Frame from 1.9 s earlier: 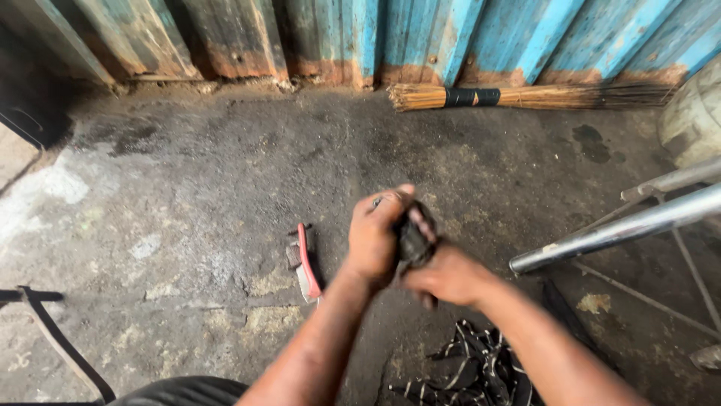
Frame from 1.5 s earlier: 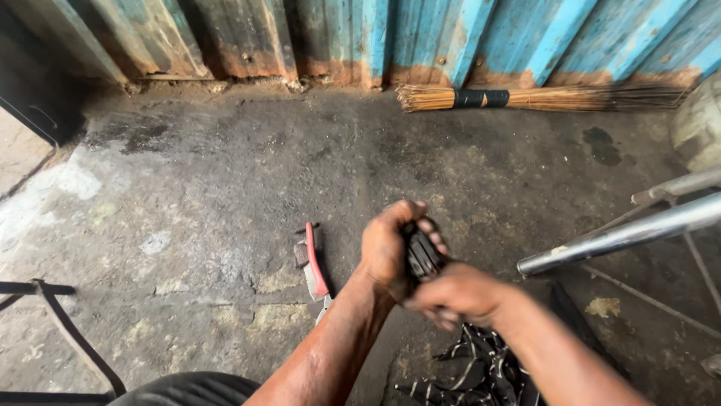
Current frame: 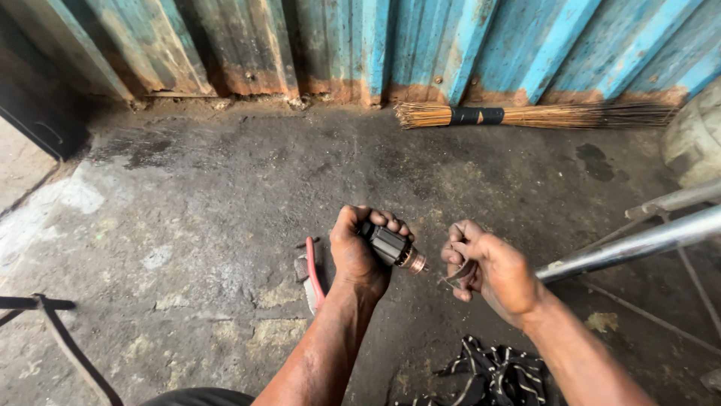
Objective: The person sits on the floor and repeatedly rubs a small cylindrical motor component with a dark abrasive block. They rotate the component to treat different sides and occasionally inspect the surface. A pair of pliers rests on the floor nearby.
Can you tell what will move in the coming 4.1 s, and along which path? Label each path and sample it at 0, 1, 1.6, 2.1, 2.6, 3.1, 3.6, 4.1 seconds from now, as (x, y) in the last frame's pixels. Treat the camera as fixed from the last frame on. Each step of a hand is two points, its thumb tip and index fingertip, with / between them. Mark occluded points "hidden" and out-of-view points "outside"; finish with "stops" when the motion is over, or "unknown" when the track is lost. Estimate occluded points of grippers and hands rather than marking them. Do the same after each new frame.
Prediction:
small dark abrasive piece: (461, 273) (431, 274) (430, 275) (436, 271) (420, 275) (426, 276) (427, 279) (420, 279)
right hand: (468, 247)/(458, 242) (428, 247)/(434, 261) (424, 250)/(430, 262) (409, 257)/(416, 260) (414, 250)/(426, 266) (422, 246)/(419, 252) (416, 257)/(418, 265) (414, 252)/(410, 262)

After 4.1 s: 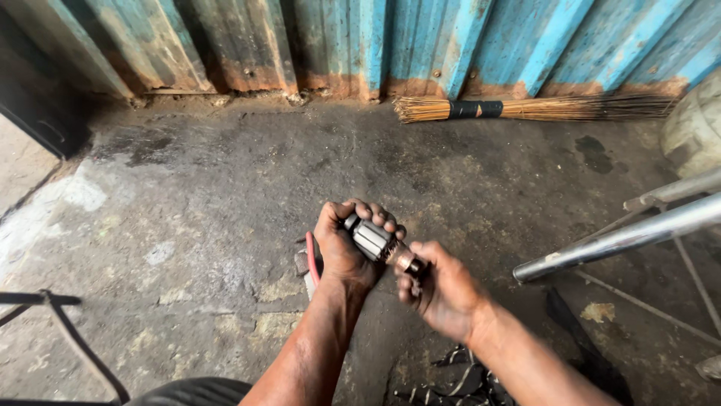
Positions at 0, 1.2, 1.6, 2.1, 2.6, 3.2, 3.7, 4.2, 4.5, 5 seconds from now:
cylindrical motor armature with copper end: (375, 241) (376, 232) (381, 231) (382, 232) (372, 235) (381, 234) (398, 242) (419, 244) (418, 269) (401, 249)
small dark abrasive piece: (417, 272) (435, 264) (421, 270) (419, 268) (421, 268) (452, 227) (422, 263) (439, 251) (432, 257) (419, 268)
left hand: (346, 204)/(360, 211) (350, 196)/(366, 203) (352, 198)/(369, 205) (354, 201)/(370, 205) (345, 202)/(361, 206) (351, 201)/(368, 205) (370, 207)/(387, 214) (379, 188)/(406, 211) (410, 214)/(424, 240) (373, 200)/(388, 208)
right hand: (411, 245)/(407, 255) (408, 253)/(417, 251) (424, 239)/(416, 253) (415, 233)/(408, 249) (396, 266)/(410, 265) (431, 236)/(435, 215) (404, 265)/(417, 252) (443, 252)/(446, 242) (403, 304)/(407, 311) (404, 275)/(413, 278)

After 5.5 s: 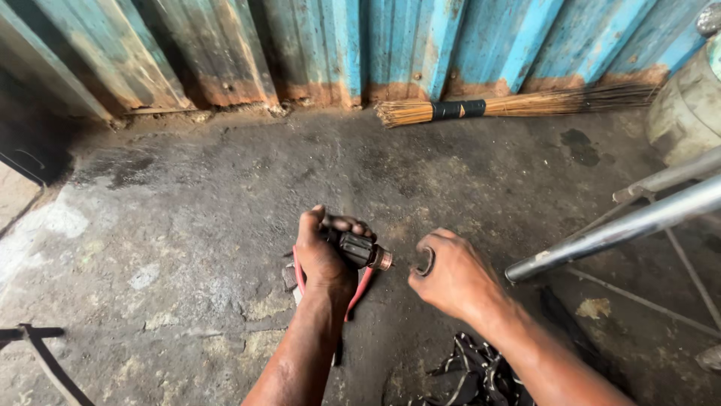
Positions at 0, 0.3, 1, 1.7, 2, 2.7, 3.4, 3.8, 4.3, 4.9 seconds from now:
cylindrical motor armature with copper end: (358, 249) (372, 252) (378, 261) (385, 256) (398, 285) (389, 289) (392, 290) (385, 266) (397, 250) (380, 272)
small dark abrasive piece: (425, 262) (393, 274) (404, 271) (409, 267) hidden hidden hidden (407, 278) (424, 262) (422, 293)
left hand: (320, 208)/(338, 223) (332, 213)/(347, 221) (319, 220)/(359, 240) (336, 212)/(367, 233) (390, 229)/(391, 258) (379, 225)/(376, 262) (376, 216)/(379, 262) (356, 213)/(369, 237) (376, 200)/(393, 217) (334, 196)/(374, 250)
right hand: (412, 274)/(423, 245) (393, 285)/(403, 245) (406, 279)/(412, 278) (418, 276)/(417, 274) (399, 318)/(408, 333) (407, 359)/(403, 369) (400, 327)/(413, 346) (400, 295)/(411, 305) (409, 275)/(420, 283) (405, 330)/(413, 330)

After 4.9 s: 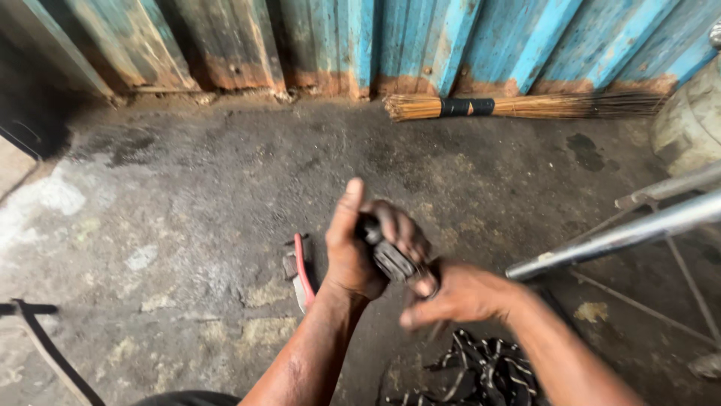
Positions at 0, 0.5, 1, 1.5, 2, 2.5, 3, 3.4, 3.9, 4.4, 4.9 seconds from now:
cylindrical motor armature with copper end: (393, 259) (403, 250) (402, 261) (417, 288) (395, 255) (407, 252) (414, 295) (392, 252) (405, 286) (403, 261) (396, 250)
small dark abrasive piece: (429, 284) (422, 263) (419, 264) (416, 266) (413, 267) (421, 265) (415, 262) stops
left hand: (350, 180)/(388, 237) (354, 187)/(387, 221) (375, 188)/(399, 235) (413, 223)/(421, 262) (365, 197)/(384, 228) (386, 201)/(393, 229) (411, 220)/(401, 267) (354, 211)/(373, 229) (409, 212)/(408, 259) (388, 204)/(399, 232) (359, 205)/(382, 223)
right hand: (411, 321)/(418, 321) (409, 266)/(417, 260) (394, 315)/(397, 328) (425, 337)/(445, 356) (417, 280)/(423, 279) (414, 282)/(420, 289) (420, 332)/(433, 359) (412, 267)/(416, 262) (420, 361)/(424, 371) (391, 305)/(407, 314) (400, 277)/(418, 269)

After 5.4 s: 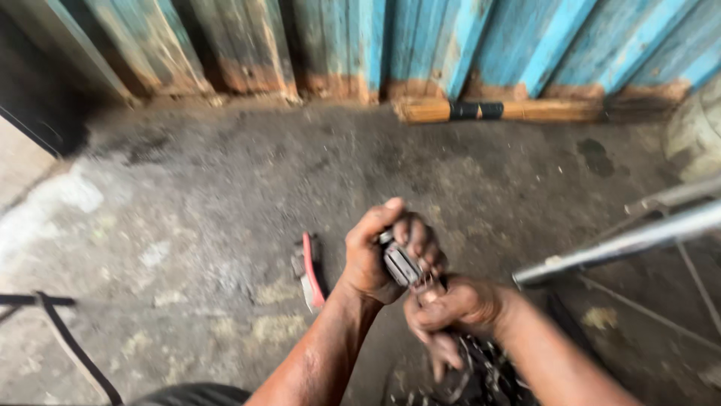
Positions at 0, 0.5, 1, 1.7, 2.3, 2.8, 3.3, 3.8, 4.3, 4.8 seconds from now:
cylindrical motor armature with copper end: (403, 265) (400, 237) (427, 287) (420, 284) (415, 248) (392, 232) (413, 254) (408, 248) (423, 281) (423, 260)
small dark abrasive piece: (421, 253) (422, 249) hidden hidden hidden (441, 256) (432, 258) stops
left hand: (392, 198)/(398, 235) (364, 193)/(383, 213) (433, 225)/(431, 257) (430, 223)/(425, 259) (406, 195)/(409, 221) (357, 191)/(371, 206) (397, 202)/(407, 222) (376, 205)/(392, 220) (433, 227)/(429, 254) (412, 208)/(420, 218)
right hand: (416, 348)/(399, 342) (414, 264)/(426, 234) (418, 328)/(447, 339) (427, 333)/(430, 347) (420, 277)/(431, 287) (428, 276)/(442, 240) (410, 282)/(421, 292) (435, 261)/(434, 253) (420, 329)/(425, 336) (420, 308)/(424, 315)

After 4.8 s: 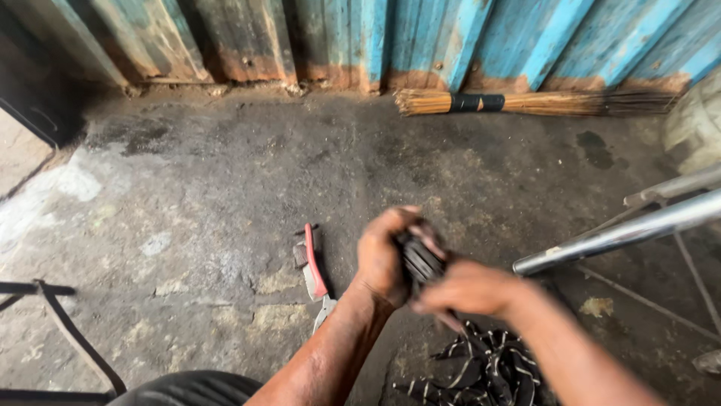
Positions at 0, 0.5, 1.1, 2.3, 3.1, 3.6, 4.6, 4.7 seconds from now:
cylindrical motor armature with copper end: (420, 258) (409, 246) (417, 247) (414, 272) (418, 294) (396, 234) (405, 244) (404, 249)
left hand: (410, 206)/(417, 216) (386, 195)/(399, 215) (401, 200)/(411, 224) (410, 212)/(413, 249) (418, 228)/(415, 267) (364, 196)/(378, 208) (375, 202)/(390, 215) (369, 209)/(388, 224)
right hand: (416, 306)/(420, 313) (425, 262)/(428, 262) (415, 283)/(425, 291) (414, 336)/(426, 352) (438, 336)/(431, 344) (411, 270)/(431, 220) (424, 256)/(429, 264) (419, 255)/(427, 264)

